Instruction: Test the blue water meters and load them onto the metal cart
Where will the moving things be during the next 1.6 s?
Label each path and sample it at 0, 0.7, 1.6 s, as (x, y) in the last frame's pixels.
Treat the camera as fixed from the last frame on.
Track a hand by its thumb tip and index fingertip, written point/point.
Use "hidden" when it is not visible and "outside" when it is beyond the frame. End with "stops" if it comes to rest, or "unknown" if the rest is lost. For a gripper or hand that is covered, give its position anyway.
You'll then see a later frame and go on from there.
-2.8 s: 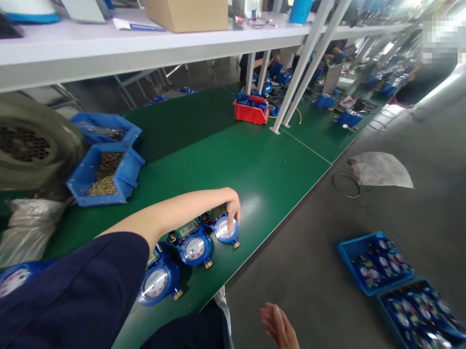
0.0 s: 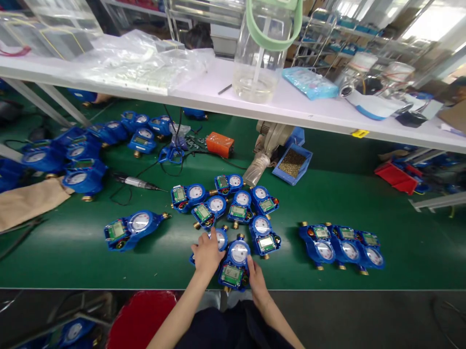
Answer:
blue water meter: (235, 265) (241, 260) (245, 259)
blue water meter: (133, 229) (133, 229) (144, 232)
left hand: (221, 248)/(213, 227) (228, 240)/(218, 224) (143, 238)/(147, 214)
right hand: (250, 256)/(242, 257) (253, 249)/(249, 249) (269, 276)/(262, 284)

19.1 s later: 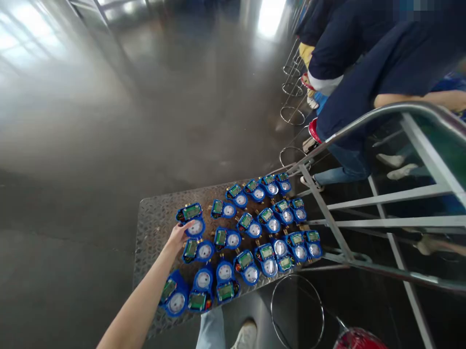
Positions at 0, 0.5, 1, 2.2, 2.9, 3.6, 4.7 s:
blue water meter: (191, 220) (195, 211) (200, 203) stops
blue water meter: (224, 208) (224, 208) (221, 203) stops
blue water meter: (199, 251) (199, 251) (199, 251) (199, 251) (199, 251) (199, 251) (205, 243)
left hand: (194, 222)/(191, 221) (197, 212)/(194, 210) (201, 205)/(199, 203) (196, 204)/(191, 202) (224, 240)/(229, 227) (225, 233)/(234, 222) (208, 227)/(202, 229)

